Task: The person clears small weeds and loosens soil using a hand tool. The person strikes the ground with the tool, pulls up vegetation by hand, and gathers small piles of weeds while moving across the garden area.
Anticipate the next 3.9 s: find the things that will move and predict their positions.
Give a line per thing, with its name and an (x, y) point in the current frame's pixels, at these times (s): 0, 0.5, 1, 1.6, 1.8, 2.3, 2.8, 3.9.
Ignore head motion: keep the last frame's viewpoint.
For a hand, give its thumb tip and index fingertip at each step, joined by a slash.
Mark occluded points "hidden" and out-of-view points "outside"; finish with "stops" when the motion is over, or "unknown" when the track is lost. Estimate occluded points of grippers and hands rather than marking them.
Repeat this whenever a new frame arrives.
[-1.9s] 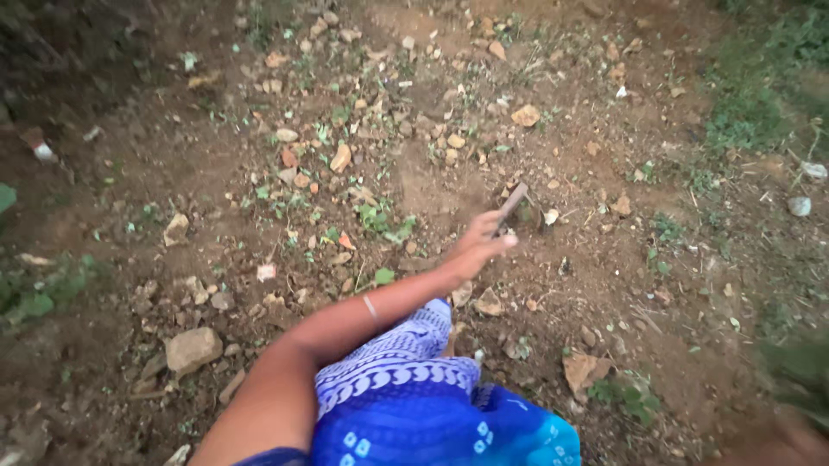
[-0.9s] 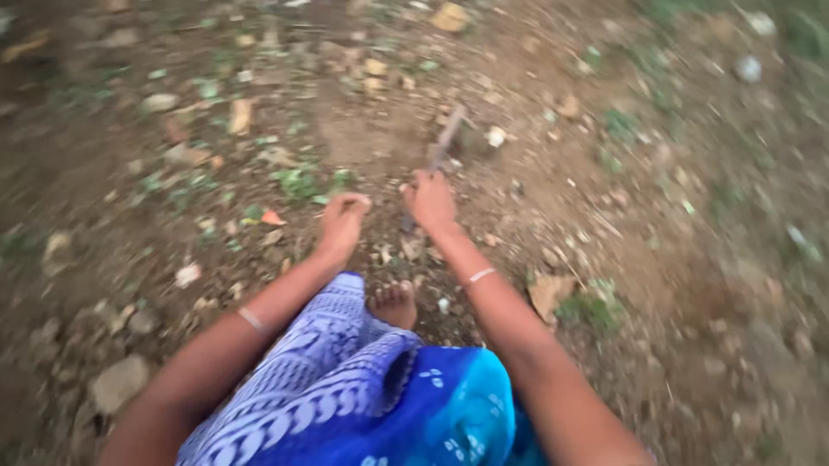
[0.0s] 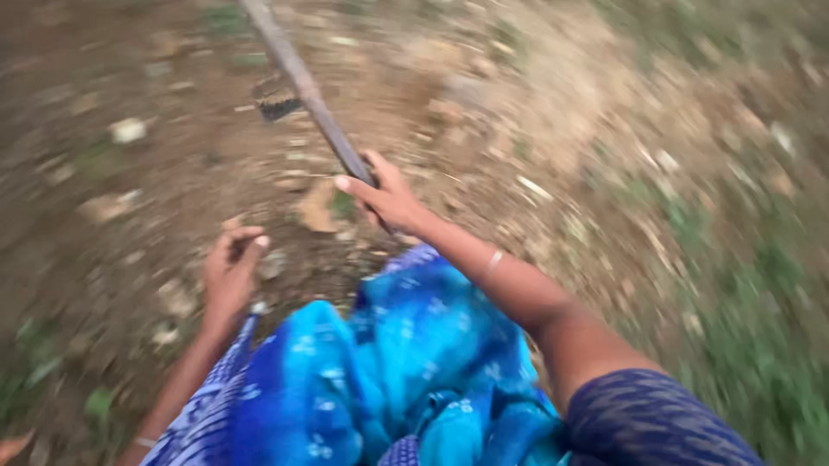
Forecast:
small hand hoe with wooden handle: (315, 106) (649, 417) outside outside outside outside outside outside
left hand: (261, 242)/(260, 235) (334, 264)/(337, 266) outside/(787, 436) outside outside outside outside outside/(635, 463)
right hand: (345, 184)/(352, 170) (635, 464)/outside outside outside outside outside outside outside

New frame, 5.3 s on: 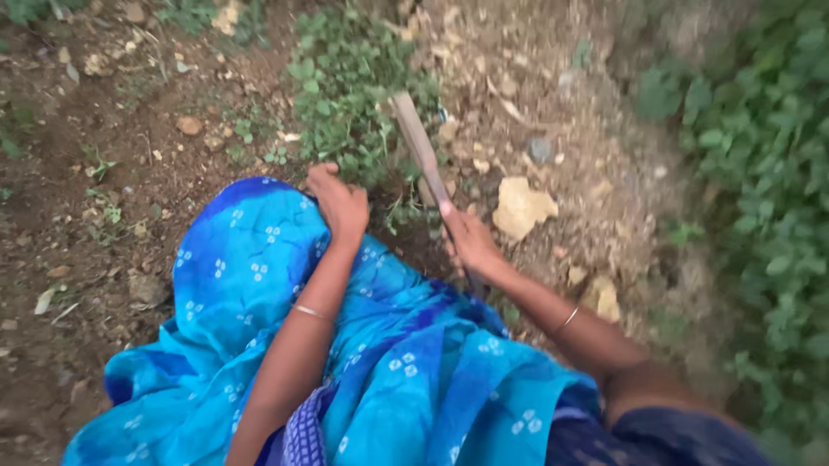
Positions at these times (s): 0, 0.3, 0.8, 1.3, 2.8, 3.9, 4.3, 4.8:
small hand hoe with wooden handle: (430, 175) (441, 68) (491, 104) (588, 123) (597, 133) (488, 137) (413, 195) (363, 80)
rounded tan stone: (430, 190) (430, 190) (430, 190) (440, 169) (550, 163) stops
small bunch of pulled weeds: hidden hidden hidden hidden hidden (339, 187) (310, 172) (301, 182)
left hand: (349, 188)/(333, 170) (346, 186)/(331, 169) (396, 206)/(392, 194) (414, 185)/(436, 154) (426, 218)/(418, 221) (325, 170)/(337, 175) (288, 163)/(298, 155) (270, 167)/(298, 177)
right hand: (448, 207)/(447, 238) (448, 123)/(440, 149) (501, 155)/(487, 180) (604, 155)/(598, 193) (609, 140)/(599, 183) (479, 178)/(479, 187) (430, 244)/(438, 247) (377, 174)/(378, 173)

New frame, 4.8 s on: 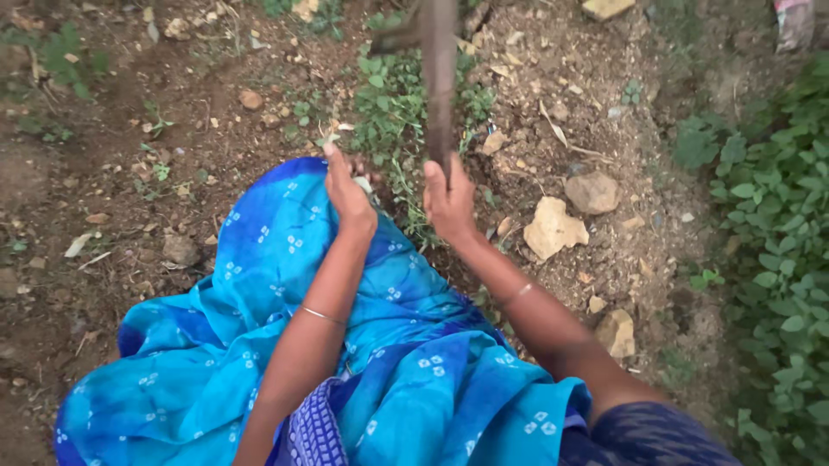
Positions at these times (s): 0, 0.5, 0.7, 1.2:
small hand hoe with wooden handle: (439, 84) (448, 185) (388, 46) (399, 159)
small bunch of pulled weeds: (352, 171) (352, 179) (333, 187) (315, 192)
left hand: (327, 152)/(350, 166) (321, 158)/(346, 173) (291, 162)/(319, 176) (267, 170)/(299, 180)
right hand: (435, 174)/(432, 174) (467, 243)/(467, 257) (391, 130)/(388, 131) (421, 203)/(428, 226)

